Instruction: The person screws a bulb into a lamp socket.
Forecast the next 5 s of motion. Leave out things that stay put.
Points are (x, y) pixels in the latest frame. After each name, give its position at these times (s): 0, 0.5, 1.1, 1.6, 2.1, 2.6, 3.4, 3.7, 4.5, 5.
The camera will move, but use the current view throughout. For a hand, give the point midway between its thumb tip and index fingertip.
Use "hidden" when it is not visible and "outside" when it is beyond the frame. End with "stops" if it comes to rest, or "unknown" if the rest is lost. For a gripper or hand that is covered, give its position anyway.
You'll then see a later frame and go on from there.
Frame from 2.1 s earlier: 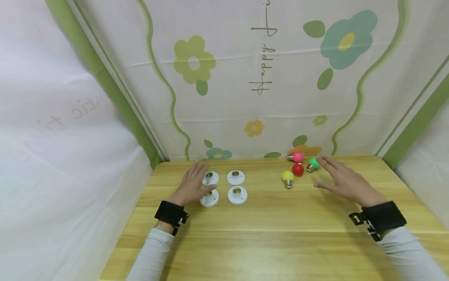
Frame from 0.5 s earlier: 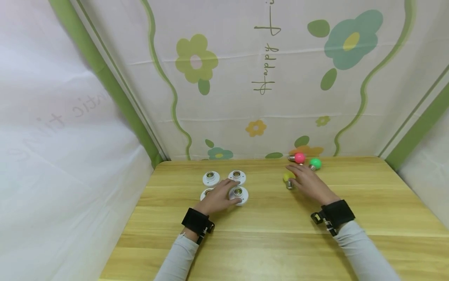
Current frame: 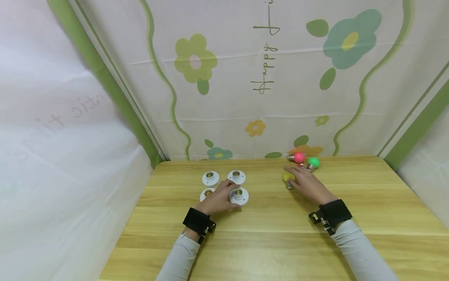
yellow light bulb: (288, 178) (289, 179) (289, 179) (289, 180) (287, 181) (285, 180) (279, 180) (276, 181) (265, 182) (263, 185)
white round lamp socket: (239, 196) (239, 198) (240, 198) (242, 197) (242, 197) (243, 197) (249, 198) (251, 197) (257, 196) (260, 196)
left hand: (241, 198) (241, 201) (242, 200) (244, 201) (245, 201) (246, 201) (253, 201) (255, 201) (261, 199) (265, 197)
right hand: (288, 175) (290, 177) (290, 178) (289, 180) (284, 183) (282, 181) (275, 181) (272, 182) (263, 184) (261, 187)

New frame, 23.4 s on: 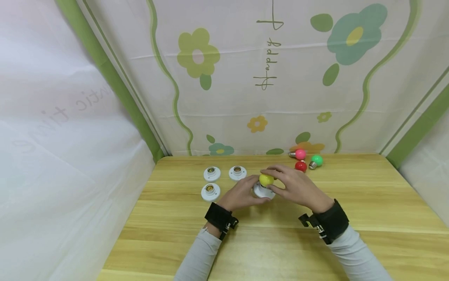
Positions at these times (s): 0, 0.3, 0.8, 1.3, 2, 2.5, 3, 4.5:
yellow light bulb: (267, 180) (267, 180) (265, 179) (266, 181) (267, 181) (269, 180) (271, 180) (280, 184)
white round lamp socket: (264, 191) (264, 192) (263, 191) (264, 192) (265, 192) (267, 191) (268, 192) (277, 193)
right hand: (265, 182) (266, 183) (264, 181) (265, 184) (265, 183) (267, 184) (267, 184) (277, 186)

